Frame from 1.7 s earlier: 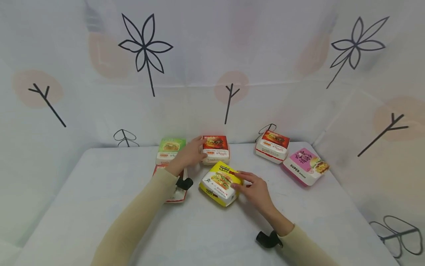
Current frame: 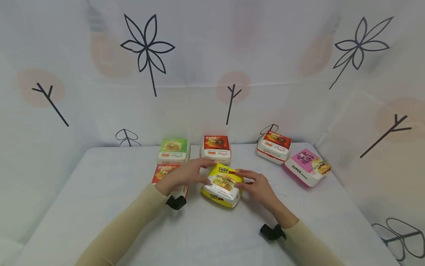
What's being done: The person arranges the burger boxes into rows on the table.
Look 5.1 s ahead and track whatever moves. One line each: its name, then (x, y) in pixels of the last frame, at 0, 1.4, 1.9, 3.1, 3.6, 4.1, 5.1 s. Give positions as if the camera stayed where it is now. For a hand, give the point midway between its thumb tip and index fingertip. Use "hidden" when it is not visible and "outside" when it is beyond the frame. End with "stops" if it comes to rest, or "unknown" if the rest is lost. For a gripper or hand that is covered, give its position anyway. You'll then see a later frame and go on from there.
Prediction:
left hand: (220, 175) (220, 179) (218, 184) (225, 188) stops
right hand: (241, 179) (239, 187) (237, 186) (240, 185) (241, 186) (249, 177) (287, 143)

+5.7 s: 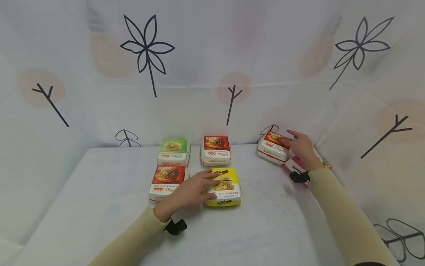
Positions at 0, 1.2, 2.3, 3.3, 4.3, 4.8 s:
red and white burger box: (274, 148) (256, 151) (252, 150) (254, 152) stops
right hand: (293, 136) (270, 145) (267, 145) (265, 151) (265, 153) (267, 155)

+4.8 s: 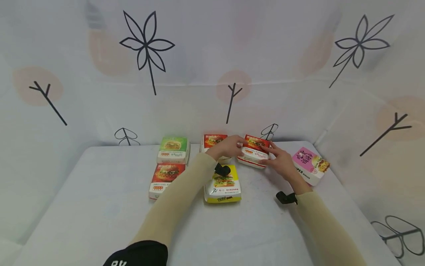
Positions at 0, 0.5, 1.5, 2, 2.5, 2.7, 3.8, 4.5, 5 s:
right hand: (266, 153) (270, 154) (270, 150) (270, 148) (270, 148) (270, 148) (296, 144) (328, 153) (324, 159)

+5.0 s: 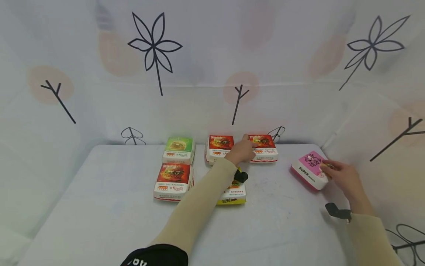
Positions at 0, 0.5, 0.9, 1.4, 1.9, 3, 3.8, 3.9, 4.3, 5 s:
pink burger box: (313, 171) (311, 172) (307, 173) (297, 175) (287, 176) (277, 183) stops
left hand: (263, 151) (263, 151) (263, 150) (263, 150) (263, 150) (265, 148) (274, 175) (275, 176) (274, 175) (270, 172)
right hand: (332, 163) (331, 164) (326, 166) (316, 167) (306, 170) (293, 175) (293, 175) (292, 175) (296, 177) (297, 182)

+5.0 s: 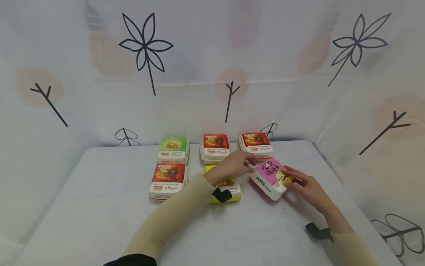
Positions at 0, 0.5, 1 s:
left hand: (264, 168) (269, 179) (270, 184)

